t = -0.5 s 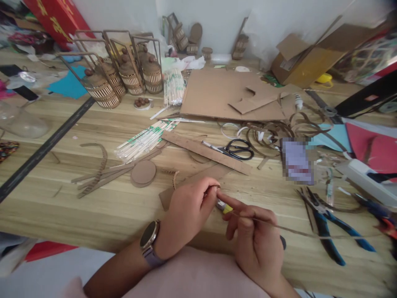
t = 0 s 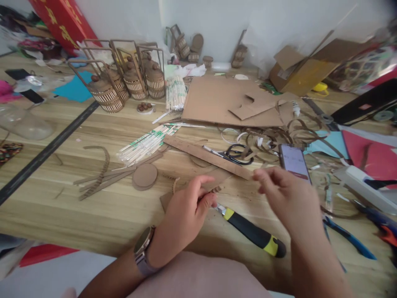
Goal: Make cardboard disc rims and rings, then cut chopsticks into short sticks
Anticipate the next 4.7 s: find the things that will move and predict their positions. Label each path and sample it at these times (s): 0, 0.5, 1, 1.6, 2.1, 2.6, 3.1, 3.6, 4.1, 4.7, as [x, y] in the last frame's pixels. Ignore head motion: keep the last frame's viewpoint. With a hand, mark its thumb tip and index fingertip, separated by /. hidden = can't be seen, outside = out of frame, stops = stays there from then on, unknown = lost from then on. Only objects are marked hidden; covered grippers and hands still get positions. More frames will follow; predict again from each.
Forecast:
narrow corrugated cardboard strip: [206, 193] [199, 195] [185, 185] [206, 189] [205, 197] [204, 197] [208, 203] [208, 202] [175, 176] [175, 176]
black and yellow utility knife: [249, 229] [249, 229] [255, 204] [272, 195] stops
thin white double-sided tape roll: [230, 136] [230, 136] [230, 136] [230, 136] [230, 136] [230, 136] [225, 135] [228, 182] [218, 200] [215, 197]
short wide cardboard strip: [208, 176] [208, 176] [197, 176] [188, 160] stops
left hand: [212, 193]/[214, 181] [194, 199]/[198, 196] [180, 184]/[182, 181] [195, 191]/[194, 192] [197, 196]/[199, 193] [193, 196]/[203, 196] [202, 202]/[207, 203] [202, 191]/[203, 190] [202, 194]/[203, 195] [196, 195]/[198, 179]

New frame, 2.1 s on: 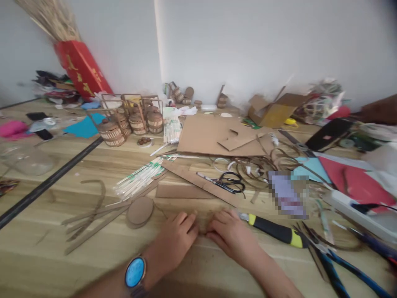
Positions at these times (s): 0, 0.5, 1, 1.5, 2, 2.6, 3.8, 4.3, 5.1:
narrow corrugated cardboard strip: [202, 233] [201, 233] [205, 240] [203, 237] [170, 209] stops
thin white double-sided tape roll: [225, 164] [225, 164] [217, 165] [222, 214] [213, 236] [210, 232] [213, 215] stops
left hand: [193, 232]/[196, 229] [189, 233]/[200, 232] [199, 240]/[204, 241] [196, 225]/[198, 225] [195, 228]/[198, 229] [191, 230]/[192, 212] [197, 227]/[200, 222] [198, 228]/[199, 230] [198, 228]/[198, 229]
right hand: [207, 232]/[209, 236] [223, 194]/[222, 199] [213, 165]/[217, 163] [236, 218]/[237, 225] [234, 237]/[229, 247] [223, 241]/[217, 247] [204, 236]/[194, 219] stops

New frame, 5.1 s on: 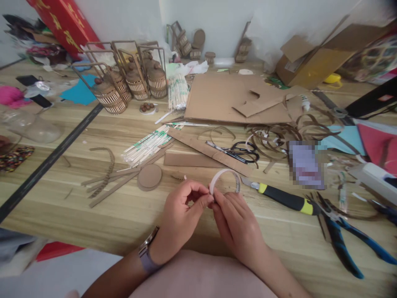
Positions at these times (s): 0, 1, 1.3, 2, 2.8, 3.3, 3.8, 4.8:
thin white double-sided tape roll: [225, 185] [224, 184] [225, 185] [226, 186] [224, 186] [225, 188] [224, 188] [212, 195]
left hand: [209, 195]/[208, 197] [208, 196]/[208, 196] [208, 196]/[208, 201] [210, 196]/[209, 201] [208, 198]/[207, 201] [203, 201]/[209, 204] [204, 200]/[209, 204] [214, 211]/[212, 216]
right hand: [214, 204]/[205, 189] [215, 205]/[205, 190] [215, 205]/[205, 190] [216, 207]/[205, 190] [216, 207]/[205, 192] [217, 209]/[205, 192] [218, 211]/[206, 191] [221, 214]/[204, 205]

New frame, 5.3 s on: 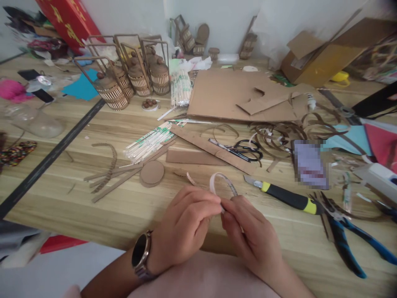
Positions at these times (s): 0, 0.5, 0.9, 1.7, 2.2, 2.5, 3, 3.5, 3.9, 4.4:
thin white double-sided tape roll: [223, 190] [224, 191] [224, 192] [224, 193] [227, 192] [225, 195] [226, 196] [218, 198] [223, 208] [224, 202]
left hand: [207, 208]/[222, 212] [203, 207]/[222, 214] [204, 207]/[218, 216] [206, 209]/[212, 223] [213, 210]/[215, 223] [215, 211]/[210, 221] [210, 211]/[215, 224] [221, 224]/[233, 215] [202, 199]/[204, 198] [202, 188]/[208, 193]
right hand: [228, 212]/[210, 204] [227, 213]/[208, 199] [225, 215]/[207, 199] [225, 216]/[206, 202] [225, 216]/[209, 201] [228, 219]/[209, 201] [227, 220]/[211, 202] [229, 219]/[217, 228] [251, 220]/[238, 222] [246, 220]/[237, 221]

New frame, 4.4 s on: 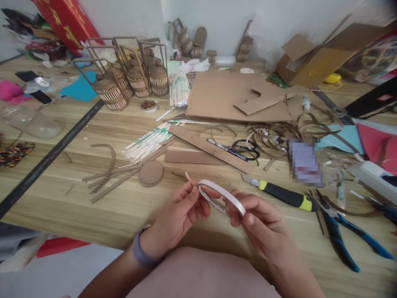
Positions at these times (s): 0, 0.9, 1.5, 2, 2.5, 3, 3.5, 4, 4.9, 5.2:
narrow corrugated cardboard strip: [214, 203] [214, 203] [214, 203] [214, 203] [212, 199] [220, 201] [206, 204] [236, 206] stops
thin white double-sided tape roll: [221, 199] [223, 205] [217, 192] [227, 186] [234, 211] [243, 242] [228, 222] [212, 217] [208, 215] [207, 215]
left hand: [201, 186]/[206, 191] [204, 197]/[208, 198] [202, 210]/[216, 200] [205, 221]/[219, 220] [184, 178]/[190, 179] [197, 195]/[201, 201] [196, 207]/[197, 206] [198, 226]/[196, 210] [180, 199]/[181, 196] [180, 199]/[182, 201]
right hand: [243, 215]/[234, 217] [245, 216]/[239, 225] [223, 208]/[214, 210] [226, 200]/[219, 194] unknown

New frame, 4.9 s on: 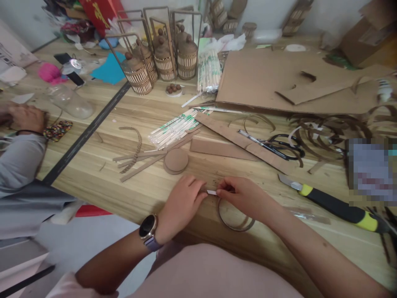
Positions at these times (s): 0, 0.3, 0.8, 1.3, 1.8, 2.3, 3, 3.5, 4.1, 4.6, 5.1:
narrow corrugated cardboard strip: [273, 207] [273, 206] [272, 206] [269, 206] [269, 206] [269, 206] [274, 207] [263, 205] stops
thin white double-sided tape roll: [236, 213] [236, 213] [234, 214] [233, 215] [232, 215] [232, 216] [233, 214] [246, 215] [254, 218] stops
left hand: [204, 191]/[206, 188] [205, 191]/[206, 193] [205, 193]/[206, 193] [206, 194]/[205, 195] [206, 194]/[205, 195] [207, 194]/[206, 195] [209, 196]/[210, 200] [207, 195]/[208, 200] [209, 198]/[218, 196] [223, 199]/[217, 198] [224, 200]/[220, 198]
right hand: [219, 191]/[220, 197] [218, 190]/[220, 197] [218, 191]/[219, 198] [218, 191]/[218, 196] [218, 191]/[218, 196] [218, 190]/[218, 195] [223, 188]/[217, 197] [230, 190]/[238, 204] [231, 195]/[235, 202] [233, 195]/[235, 203] [233, 195]/[233, 205]

